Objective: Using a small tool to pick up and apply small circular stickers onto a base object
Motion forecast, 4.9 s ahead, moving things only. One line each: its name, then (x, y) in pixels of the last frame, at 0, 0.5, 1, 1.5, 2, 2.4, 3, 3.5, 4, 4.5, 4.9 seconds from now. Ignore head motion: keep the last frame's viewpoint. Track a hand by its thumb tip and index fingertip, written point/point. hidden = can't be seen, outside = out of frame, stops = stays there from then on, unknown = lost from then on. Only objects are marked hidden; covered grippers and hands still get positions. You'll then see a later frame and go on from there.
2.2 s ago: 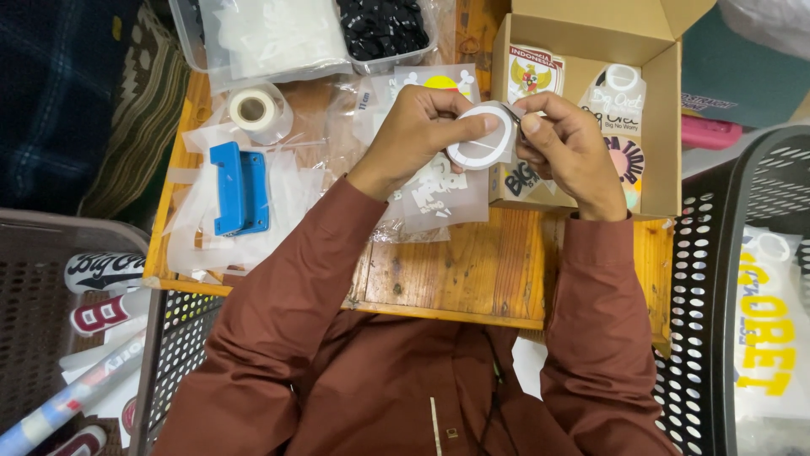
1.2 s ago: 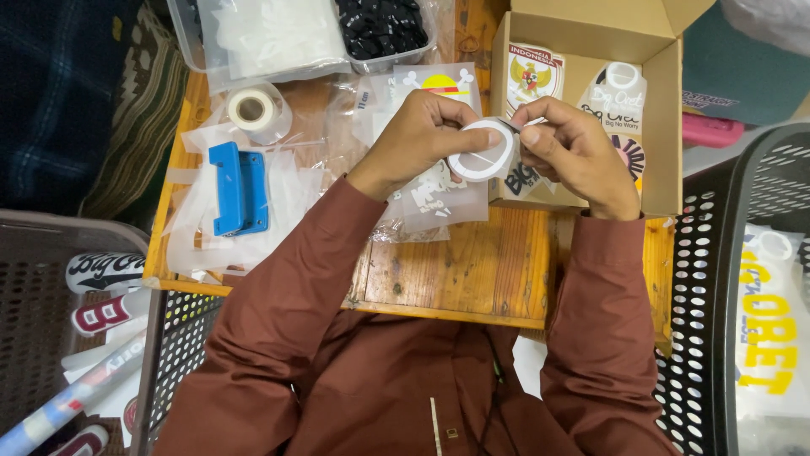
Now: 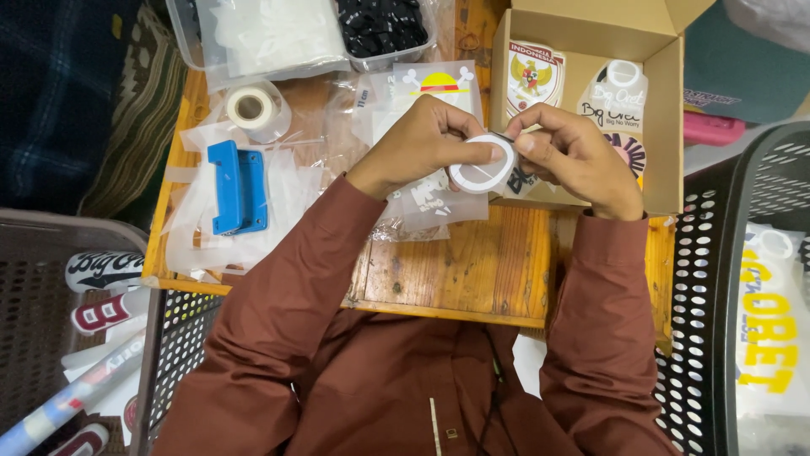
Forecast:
white ring-shaped circular sticker: (481, 163) (482, 174) (480, 181) (480, 187) (483, 165) (481, 124) (478, 113) (489, 95) (483, 90) (482, 96) (468, 103)
small pink-handled snips: (514, 141) (509, 150) (505, 157) (502, 160) (544, 106) (544, 118) (538, 115) (548, 102) (551, 98) (544, 99) (548, 107)
left hand: (495, 154)/(494, 156) (495, 168)/(491, 167) (492, 172)/(487, 173) (492, 177)/(487, 179) (500, 160)/(496, 161) (493, 114)/(485, 122) (488, 101)/(483, 111) (450, 52)/(480, 69) (477, 96)/(476, 82) (481, 100)/(476, 87) (481, 101)/(482, 83)
right hand: (516, 136)/(501, 136) (512, 143)/(499, 145) (509, 152)/(497, 155) (507, 158)/(499, 161) (547, 110)/(529, 109) (514, 130)/(517, 132) (508, 122)/(510, 128) (520, 108)/(528, 120) (526, 100)/(528, 109) (514, 101)/(517, 108) (518, 99)/(517, 100)

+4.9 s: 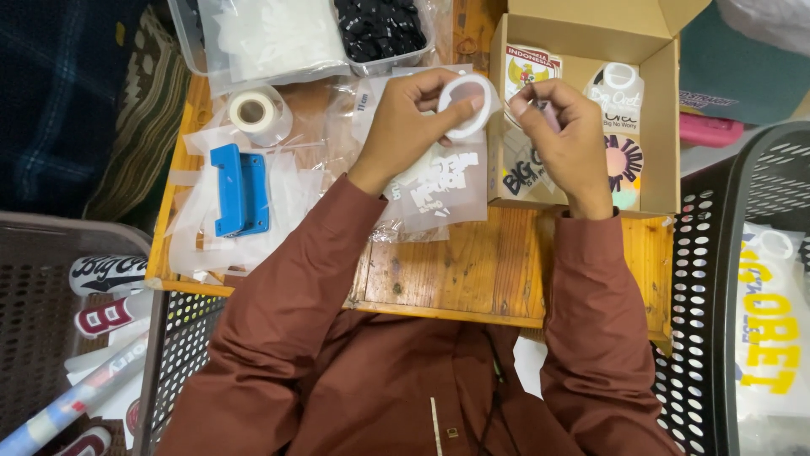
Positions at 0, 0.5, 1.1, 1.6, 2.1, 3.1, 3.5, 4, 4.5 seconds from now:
white ring-shaped circular sticker: (466, 106) (475, 110) (624, 80) stops
small pink-handled snips: (544, 110) (548, 112) (681, 66) (665, 53) (645, 37) (517, 108) (522, 107) (521, 102) (527, 103)
small translucent film scrap: hidden hidden hidden hidden hidden hidden hidden (147, 212) (174, 225)
left hand: (478, 104)/(479, 87) (493, 106)/(490, 100) (477, 94)/(482, 94) (462, 81)/(468, 75) (411, 127)/(407, 101) (371, 135)/(361, 101) (346, 126)/(354, 115) (155, 225)/(150, 206) (171, 240)/(169, 218)
right hand: (515, 102)/(514, 104) (511, 105)/(511, 106) (657, 81)/(658, 82) (653, 79)/(656, 79) (617, 28)/(614, 30) (505, 110)/(503, 106) (514, 110)/(505, 103) (515, 105)/(509, 99) (510, 102)/(516, 98)

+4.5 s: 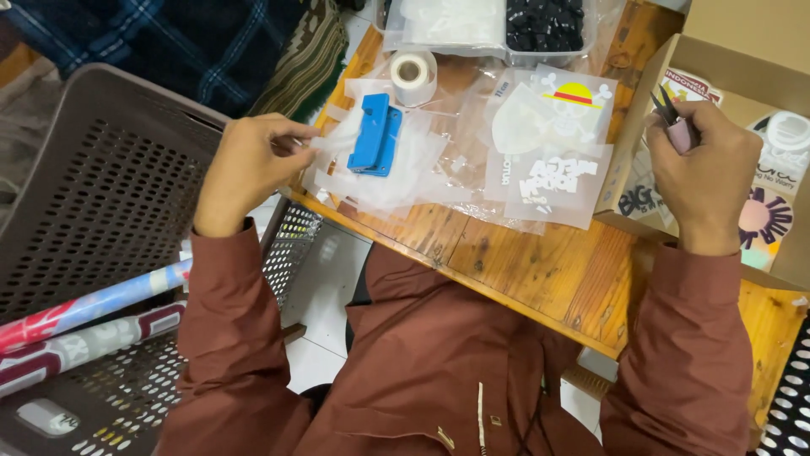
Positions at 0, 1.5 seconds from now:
small pink-handled snips: (676, 124) (652, 131)
left hand: (315, 154)/(319, 137) (524, 173)/(530, 109)
right hand: (657, 119)/(666, 117) (633, 137)/(643, 120)

